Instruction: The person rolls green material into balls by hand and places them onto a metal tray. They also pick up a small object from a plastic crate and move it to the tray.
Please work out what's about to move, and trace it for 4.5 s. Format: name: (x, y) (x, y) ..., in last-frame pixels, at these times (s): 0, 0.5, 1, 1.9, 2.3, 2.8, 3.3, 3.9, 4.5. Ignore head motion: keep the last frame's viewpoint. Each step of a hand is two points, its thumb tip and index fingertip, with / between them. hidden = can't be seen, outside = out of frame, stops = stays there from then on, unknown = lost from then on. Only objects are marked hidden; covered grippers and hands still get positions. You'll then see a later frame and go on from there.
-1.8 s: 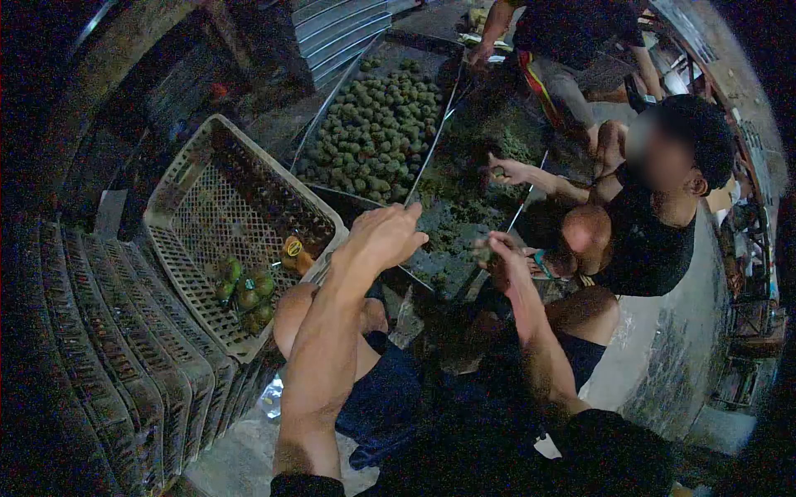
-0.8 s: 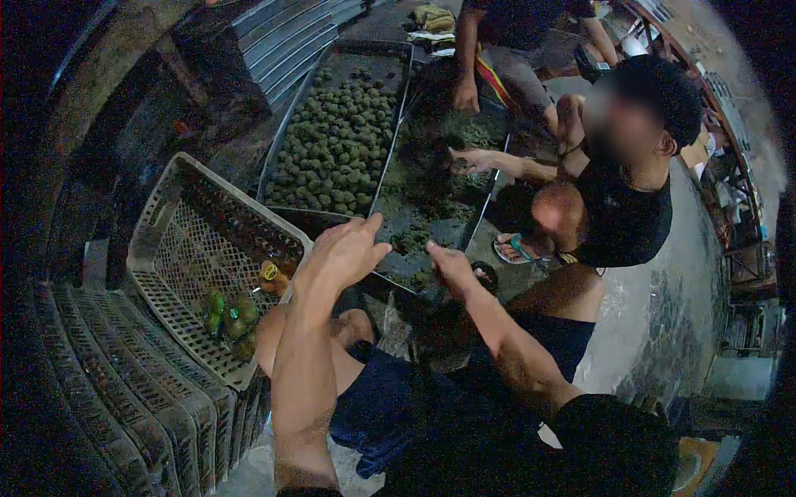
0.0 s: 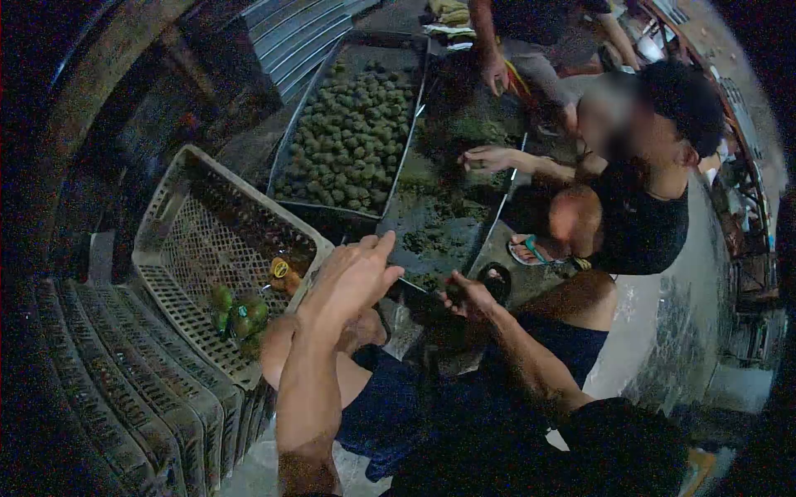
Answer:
green paste ball: hidden hidden (430, 249) (460, 256) (466, 256) (472, 267) (465, 263) (457, 263) (438, 239)
left hand: (397, 271)/(388, 235) (392, 265)/(381, 226) (395, 261)/(387, 225) (402, 255)/(391, 229) (402, 254)/(390, 220) (405, 248)/(395, 221) (385, 236)/(368, 205) (382, 248)/(368, 217) (378, 245)/(364, 216)
right hand: (452, 274)/(447, 289) (426, 198)/(425, 193) (427, 252)/(428, 252) (450, 259)/(451, 254) (455, 253)/(456, 251) (465, 242)/(464, 258) (462, 235)/(463, 247) (445, 241)/(453, 255) (443, 217)/(430, 221)

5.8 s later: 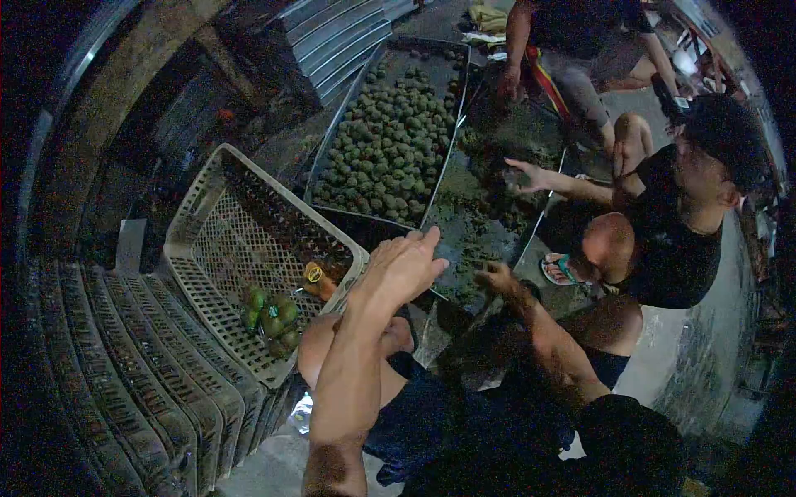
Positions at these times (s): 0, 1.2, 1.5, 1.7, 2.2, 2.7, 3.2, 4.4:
green paste ball: (485, 278) (511, 277) (500, 284) (490, 295) (466, 296) (463, 272) hidden hidden
left hand: (441, 262)/(430, 231) (448, 270)/(438, 240) (455, 269)/(445, 239) (451, 268)/(440, 241) (442, 279)/(432, 247) (436, 277)/(429, 240) (418, 261)/(411, 226) (424, 251)/(413, 223)
right hand: (475, 269)/(477, 269) (515, 260)/(506, 265) (498, 259)/(500, 278) (488, 273)/(483, 286) (462, 275)/(461, 289) (461, 261)/(455, 264) (470, 250)/(471, 235) (500, 258)/(495, 268)

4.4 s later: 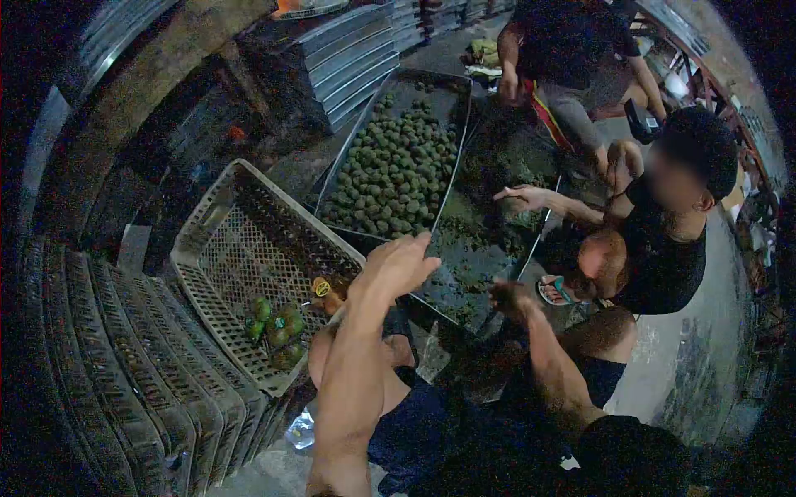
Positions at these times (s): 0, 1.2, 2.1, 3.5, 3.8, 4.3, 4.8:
green paste ball: (500, 298) (503, 300) (472, 305) hidden hidden hidden hidden
left hand: (433, 260)/(423, 236) (443, 283)/(432, 257) (447, 282)/(437, 252) (430, 270)/(425, 236) stops
right hand: (499, 275)/(494, 286) (497, 274)/(496, 286) (474, 280)/(470, 294) (468, 247)/(473, 240) (468, 313)/(464, 298) (470, 297)/(466, 283) (487, 282)/(481, 285)

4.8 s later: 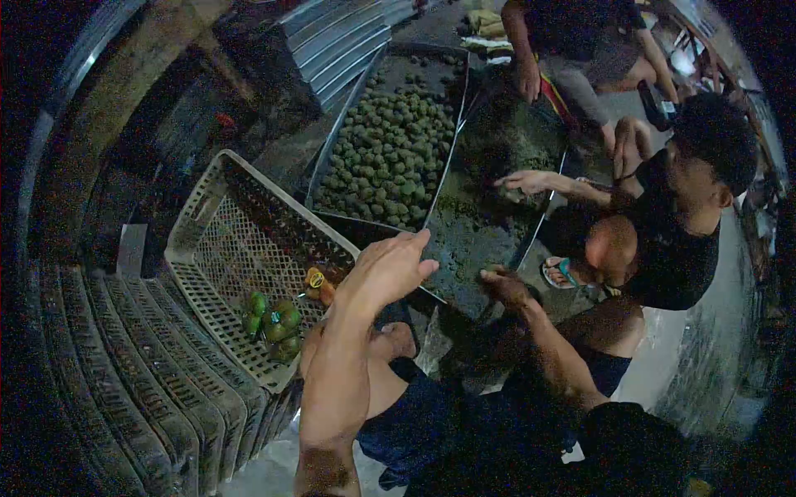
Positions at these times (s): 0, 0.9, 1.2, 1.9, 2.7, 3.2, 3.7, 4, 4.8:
green paste ball: (494, 286) (495, 284) (497, 284) (504, 275) (496, 273) (499, 276) (504, 271) (488, 283) hidden
left hand: (429, 263)/(421, 231) (423, 243)/(413, 238) (421, 252)/(410, 241) (436, 259)/(425, 232) (431, 258)/(420, 232) (416, 249)/(406, 220) (394, 241)/(379, 212) (395, 247)/(383, 218) (422, 292)/(414, 254)
right hand: (488, 268)/(482, 272) (481, 272)/(478, 270) (480, 269)/(477, 268) (499, 257)/(493, 260) (492, 245)/(487, 264) (498, 254)/(500, 269) (511, 239)/(503, 256) (484, 264)/(480, 273) (469, 257)/(470, 252)

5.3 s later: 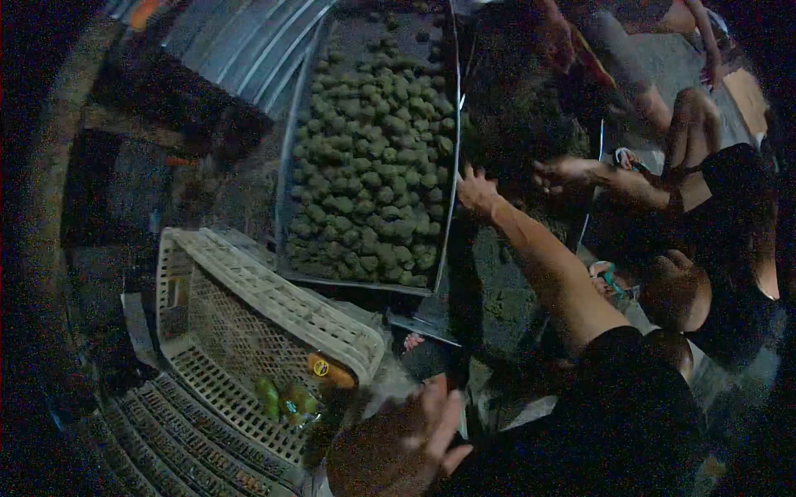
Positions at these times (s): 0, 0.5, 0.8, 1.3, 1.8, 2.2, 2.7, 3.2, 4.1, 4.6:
left hand: (471, 441)/(468, 385) (464, 441)/(459, 391) (468, 453)/(458, 405) (440, 456)/(437, 412) (447, 461)/(444, 418) (463, 458)/(449, 411) (467, 458)/(461, 412) (466, 466)/(456, 416) (479, 464)/(471, 424) (476, 451)/(471, 411)
right hand: (461, 196)/(456, 175) (456, 215)/(455, 197) (476, 321)/(483, 286) (452, 293)/(447, 277) (446, 332)/(433, 319) (484, 262)/(485, 251) (482, 292)/(481, 286) (465, 290)/(467, 287) (442, 314)/(441, 306) (493, 272)/(489, 273)

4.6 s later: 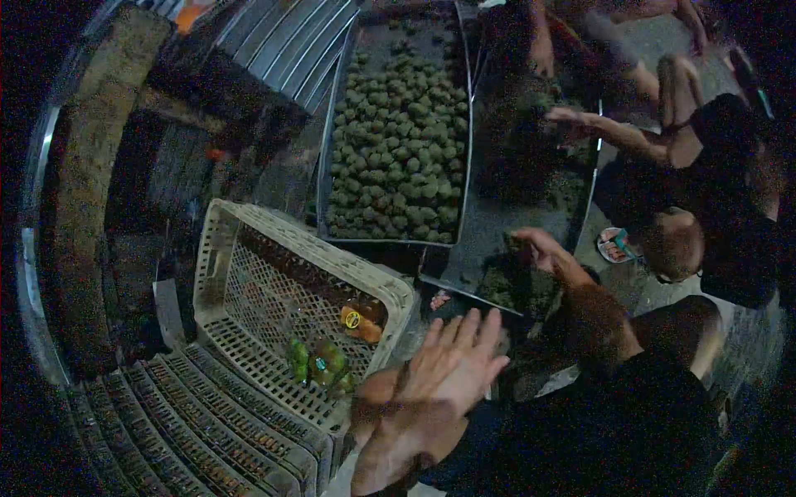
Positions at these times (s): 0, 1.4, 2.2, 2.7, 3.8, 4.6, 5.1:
green paste ball: (522, 248) (536, 272) (533, 268) (533, 264) (535, 269) (552, 283) (560, 281)
left hand: (497, 357)/(490, 311) (416, 412)/(382, 365) (478, 489)/(451, 481) outside (485, 442)/(460, 429) (505, 460)/(477, 450) (501, 462)/(474, 446)
right hand: (509, 229)/(507, 233) (564, 264)/(545, 251) (526, 257)/(526, 265) (524, 256)/(523, 253) (527, 262)/(524, 256) (562, 252)/(548, 267) (565, 256)/(553, 274)

